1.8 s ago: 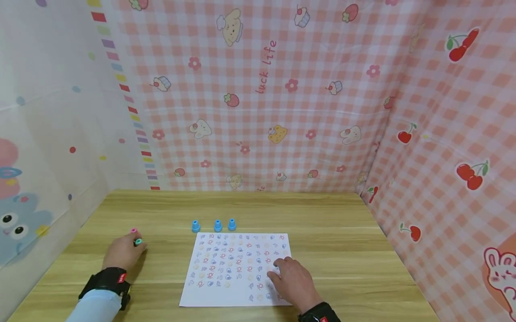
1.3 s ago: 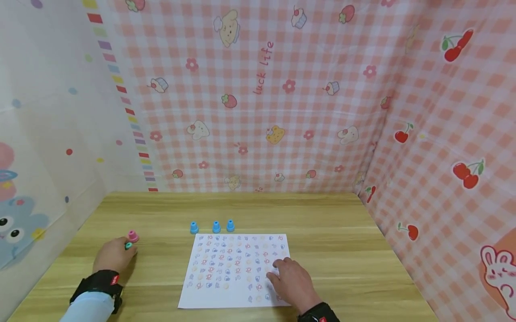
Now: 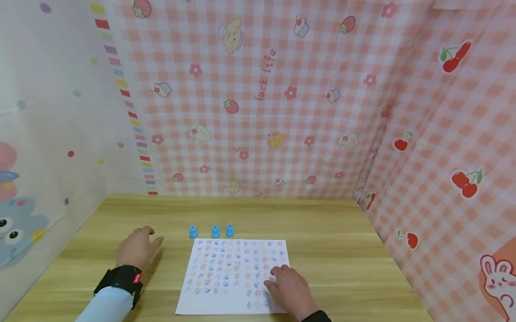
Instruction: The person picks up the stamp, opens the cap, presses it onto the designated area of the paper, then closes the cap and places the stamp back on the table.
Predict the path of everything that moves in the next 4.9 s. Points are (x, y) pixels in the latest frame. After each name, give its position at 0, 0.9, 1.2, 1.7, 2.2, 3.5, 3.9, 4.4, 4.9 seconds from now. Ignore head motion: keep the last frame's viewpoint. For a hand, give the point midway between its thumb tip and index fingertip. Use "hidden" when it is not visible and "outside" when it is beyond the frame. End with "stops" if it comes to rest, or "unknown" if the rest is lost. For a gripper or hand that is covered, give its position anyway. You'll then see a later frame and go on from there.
left hand: (161, 233) (190, 231) (193, 229) (195, 227) (197, 226) (191, 229) (191, 230) (192, 232) (197, 237)

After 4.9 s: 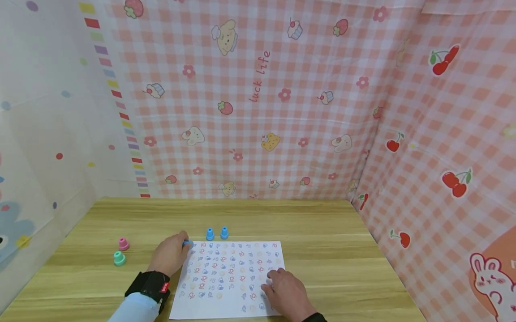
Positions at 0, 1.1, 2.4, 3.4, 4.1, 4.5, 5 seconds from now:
blue stamp: (188, 243) (199, 255) (227, 264) (247, 277) (249, 275) stops
left hand: (191, 240) (202, 251) (229, 260) (249, 275) (251, 273) stops
right hand: (264, 278) (261, 274) (257, 270) (250, 269) (253, 266) stops

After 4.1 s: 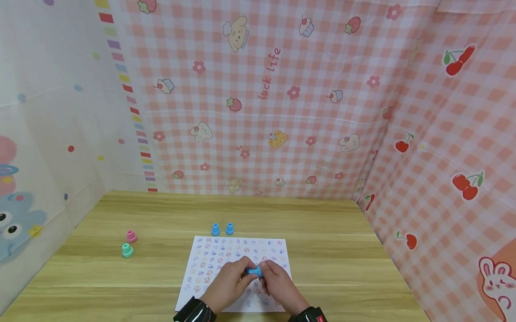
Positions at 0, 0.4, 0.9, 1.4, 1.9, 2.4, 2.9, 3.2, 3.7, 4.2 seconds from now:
blue stamp: (255, 271) (255, 270) (253, 267) (253, 265) (241, 258) (236, 270) (235, 279) (236, 284) (237, 285) (240, 286)
left hand: (257, 269) (256, 267) (256, 265) (254, 262) (244, 255) (239, 266) (239, 279) stops

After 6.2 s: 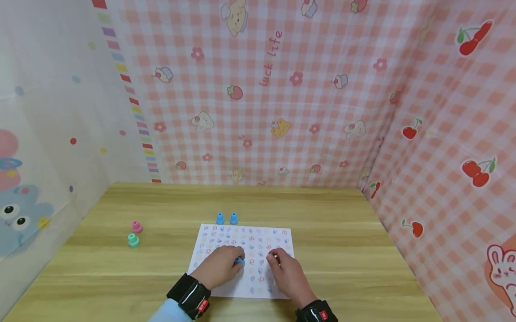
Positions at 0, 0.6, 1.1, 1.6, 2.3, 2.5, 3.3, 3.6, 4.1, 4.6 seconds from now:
blue stamp: (239, 261) (246, 253) (254, 252) (257, 254) (260, 254) (260, 253) (257, 255) (253, 252) (246, 252) (236, 253)
left hand: (244, 260) (250, 249) (254, 250) (258, 251) (262, 253) (262, 252) (260, 253) (254, 249) (249, 250) (240, 249)

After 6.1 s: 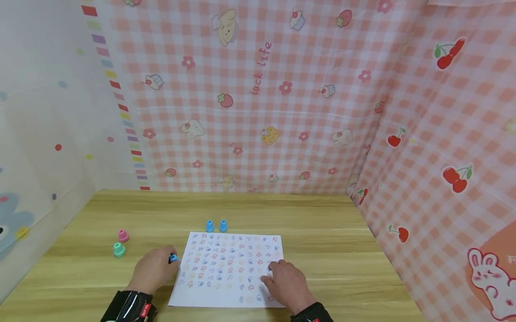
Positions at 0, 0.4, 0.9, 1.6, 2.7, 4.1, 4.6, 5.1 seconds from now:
blue stamp: (174, 259) (152, 256) (117, 257) (112, 263) hidden (112, 270) stops
left hand: (181, 257) (158, 254) (128, 254) (122, 261) (144, 246) (205, 226) (209, 222) (213, 220)

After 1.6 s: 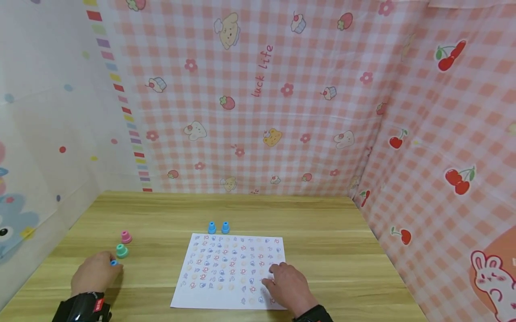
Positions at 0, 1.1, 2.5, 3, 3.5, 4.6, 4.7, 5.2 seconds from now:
left hand: (124, 262) (147, 247) (207, 227) (211, 223) (215, 222) (213, 224) (213, 224) (212, 228)

